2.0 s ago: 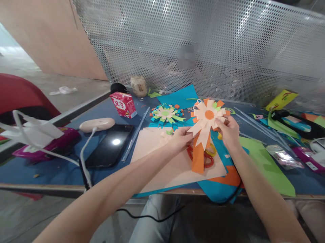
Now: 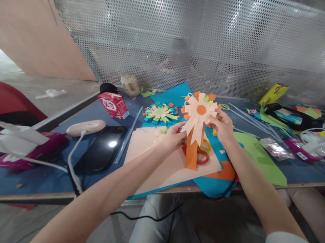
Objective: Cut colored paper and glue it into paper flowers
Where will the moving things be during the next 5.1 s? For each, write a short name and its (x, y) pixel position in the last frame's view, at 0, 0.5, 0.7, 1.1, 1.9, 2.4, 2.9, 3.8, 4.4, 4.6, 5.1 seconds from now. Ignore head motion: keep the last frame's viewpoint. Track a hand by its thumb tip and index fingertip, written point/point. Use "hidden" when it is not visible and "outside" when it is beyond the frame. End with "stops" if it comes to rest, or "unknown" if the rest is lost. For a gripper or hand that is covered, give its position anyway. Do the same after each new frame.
left hand: (191, 135)/(192, 123) (193, 133)/(194, 124) (194, 133)/(194, 124) (195, 135)/(194, 131) (200, 134)/(195, 130) (200, 135)/(194, 133) (200, 137)/(193, 134) (199, 134)/(193, 133) (201, 135)/(192, 134) (200, 134)/(192, 132) (199, 135)/(195, 129)

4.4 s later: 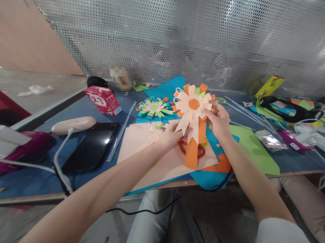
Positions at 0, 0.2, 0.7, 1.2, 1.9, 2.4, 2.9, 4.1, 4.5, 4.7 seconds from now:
peach and orange paper flower: (194, 105) (194, 105) (194, 105) (194, 105) (206, 99) (212, 96) (207, 97) (208, 97) (198, 102) (192, 107)
orange paper strip: (192, 148) (193, 147) (192, 146) (192, 148) (192, 144) (193, 138) (189, 139) (179, 135) (183, 141) (184, 146)
left hand: (197, 129)/(187, 129) (196, 129)/(188, 126) (195, 129)/(190, 123) (195, 129)/(191, 124) (193, 129)/(190, 120) (189, 123)/(187, 122) (189, 121)/(186, 122) (185, 121)/(183, 115) (188, 121)/(183, 120) (189, 121)/(187, 119)
right hand: (203, 109)/(207, 105) (203, 109)/(207, 106) (202, 110)/(207, 105) (203, 110)/(207, 105) (213, 105)/(217, 102) (218, 103)/(221, 102) (212, 106)/(216, 103) (213, 105)/(216, 104) (205, 109)/(210, 107) (200, 112)/(206, 108)

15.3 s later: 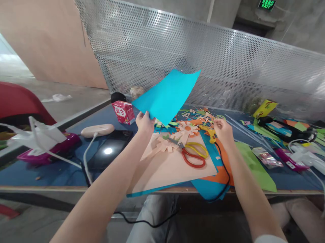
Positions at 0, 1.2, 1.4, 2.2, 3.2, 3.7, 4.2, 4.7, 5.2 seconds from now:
blue paper sheet: (167, 96) (176, 97) (182, 100) (184, 107) (168, 111) (172, 110) (178, 121) (206, 96) (203, 99)
red and yellow scissors: (186, 149) (186, 149) (186, 149) (186, 149) (207, 147) (222, 129) (217, 122) (233, 128) (235, 130)
peach paper flower with green leaves: (166, 144) (166, 144) (166, 144) (166, 144) (166, 144) (166, 144) (166, 144) (178, 156) (176, 141)
left hand: (147, 111)/(145, 111) (153, 112)/(150, 110) (159, 112)/(156, 110) (169, 114)/(169, 109) (163, 110)/(160, 104) (160, 109)/(155, 109) (164, 114)/(165, 115) (182, 165)/(182, 146) (179, 140)/(179, 141)
right hand: (214, 125)/(213, 124) (206, 124)/(209, 125) (191, 119)/(199, 120) unknown

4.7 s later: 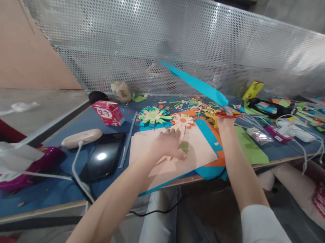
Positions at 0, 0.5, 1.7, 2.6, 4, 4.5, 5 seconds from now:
blue paper sheet: (197, 84) (195, 88) (189, 92) (188, 90) (185, 89) stops
peach paper flower with green leaves: (177, 149) (173, 135) (169, 134) (170, 139) (170, 147) stops
left hand: (183, 157)/(180, 139) (176, 133)/(176, 134) (167, 132)/(162, 130) (168, 137)/(163, 137) unknown
right hand: (225, 106)/(229, 112) (227, 105)/(229, 111) (223, 104)/(224, 112) (220, 105)/(224, 112) (218, 107)/(221, 112) stops

